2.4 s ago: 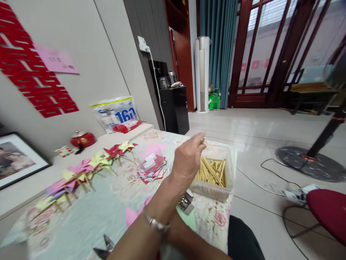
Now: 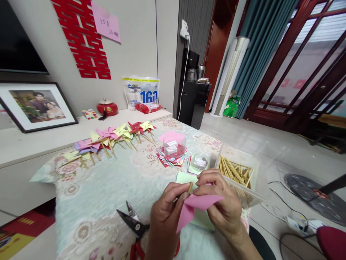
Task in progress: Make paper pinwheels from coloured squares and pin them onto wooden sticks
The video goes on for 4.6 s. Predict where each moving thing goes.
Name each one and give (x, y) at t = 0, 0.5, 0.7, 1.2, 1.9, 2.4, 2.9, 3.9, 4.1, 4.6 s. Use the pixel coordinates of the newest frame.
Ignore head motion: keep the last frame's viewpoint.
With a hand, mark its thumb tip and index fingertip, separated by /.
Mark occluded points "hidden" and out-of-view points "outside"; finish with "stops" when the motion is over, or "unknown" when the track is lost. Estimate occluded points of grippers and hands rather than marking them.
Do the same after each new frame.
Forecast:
left hand: (188, 195)/(193, 188) (188, 195)/(191, 188) (187, 194)/(192, 188) (185, 192)/(188, 184) (186, 191)/(188, 184) (187, 194)/(193, 188) (187, 196)/(194, 190) stops

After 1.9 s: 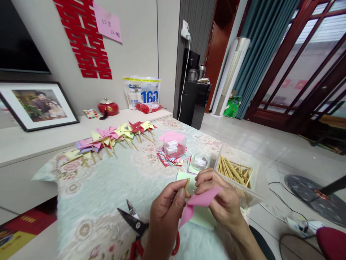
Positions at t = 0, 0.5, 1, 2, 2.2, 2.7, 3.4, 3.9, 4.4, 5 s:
pink paper pinwheel: (196, 202) (196, 202) (195, 200) (196, 200) (196, 200) (196, 201) (195, 199) (198, 200) (199, 200) (190, 190)
wooden stick: (187, 186) (189, 188) (192, 190) (192, 189) (192, 189) (192, 190) (191, 189) (193, 191) (194, 189) (182, 208)
left hand: (186, 190)/(188, 183) (187, 193)/(193, 187) (187, 195)/(195, 189) (188, 196)/(196, 190) (187, 196)/(196, 189) (187, 197)/(196, 189) (187, 199)/(195, 190) (189, 201)/(196, 194) (190, 202)/(197, 195) (201, 203)/(196, 197)
right hand: (201, 191)/(196, 195) (200, 191)/(195, 196) (200, 189)/(194, 195) (201, 189)/(194, 196) (201, 189)/(195, 197) (202, 189)/(196, 196) (201, 189)/(192, 187) (203, 189)/(196, 189) (205, 188)/(197, 190) (193, 187)/(193, 185)

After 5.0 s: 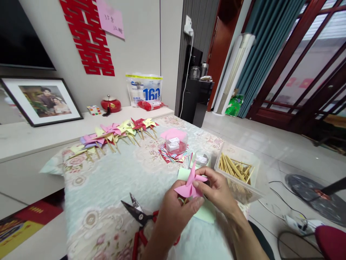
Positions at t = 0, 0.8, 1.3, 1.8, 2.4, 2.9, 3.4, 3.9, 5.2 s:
pink paper pinwheel: (191, 185) (183, 184) (184, 183) (183, 182) (189, 185) (171, 178) (161, 175) (170, 172) (180, 186)
wooden stick: (183, 201) hidden hidden hidden hidden (173, 204) (173, 192) (187, 179) hidden
left hand: (202, 196)/(196, 192) (188, 183)/(186, 192) (189, 183)/(186, 191) (183, 185)/(183, 194) (181, 189)/(186, 195) (176, 177)/(175, 182) (164, 174)/(165, 174) (170, 174)/(167, 171) (184, 184)/(180, 185)
right hand: (194, 182)/(193, 180) (198, 180)/(189, 176) (197, 180)/(187, 178) (195, 183)/(191, 175) (188, 184)/(191, 190) (198, 178)/(195, 174) (173, 202)/(179, 211) (193, 182)/(195, 191) (196, 183)/(185, 178)

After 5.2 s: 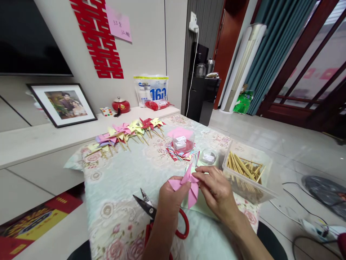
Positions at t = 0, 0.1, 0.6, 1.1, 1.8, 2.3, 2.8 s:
pink paper pinwheel: (188, 183) (188, 183) (187, 182) (175, 175) (167, 175) (164, 174) (167, 156)
wooden stick: hidden hidden hidden (195, 172) (188, 173) (182, 184) (178, 171)
left hand: (191, 181)/(188, 182) (192, 181)/(188, 182) (191, 180)/(186, 182) (179, 174)/(175, 173) (169, 172)/(170, 172) (164, 170)/(165, 172) (160, 171)/(167, 171)
right hand: (203, 180)/(193, 175) (203, 180)/(192, 176) (203, 179)/(193, 173) (189, 188)/(184, 175) (199, 181)/(192, 171) (188, 189)/(189, 195) (177, 177)/(179, 182)

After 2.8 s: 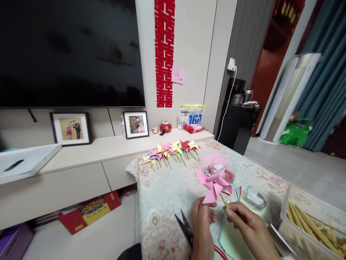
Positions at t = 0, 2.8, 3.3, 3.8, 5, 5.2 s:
pink paper pinwheel: (213, 183) (179, 145) stops
wooden stick: (224, 202) (184, 156) stops
right hand: (226, 209)/(226, 216) (184, 150)/(186, 150) (156, 160)/(155, 160) outside/(176, 246) (256, 188)/(256, 183) (254, 189)/(254, 184)

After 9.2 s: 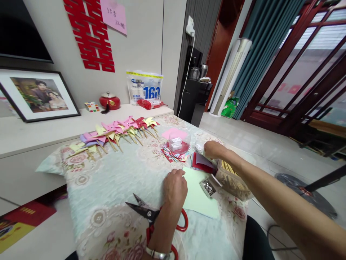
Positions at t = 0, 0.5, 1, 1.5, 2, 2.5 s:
light green paper square: (206, 155) (206, 155) (206, 151) (182, 168) (178, 172) (178, 171)
left hand: (180, 178)/(184, 173) (180, 178)/(185, 173) (181, 177)/(185, 172) (172, 159)/(184, 163) (183, 173)/(181, 164) (181, 173)/(178, 164)
right hand: (204, 157)/(205, 153) (203, 156)/(205, 154) (210, 148)/(210, 148) (191, 173)/(190, 178) (219, 179)/(214, 166) (235, 176)/(230, 174)

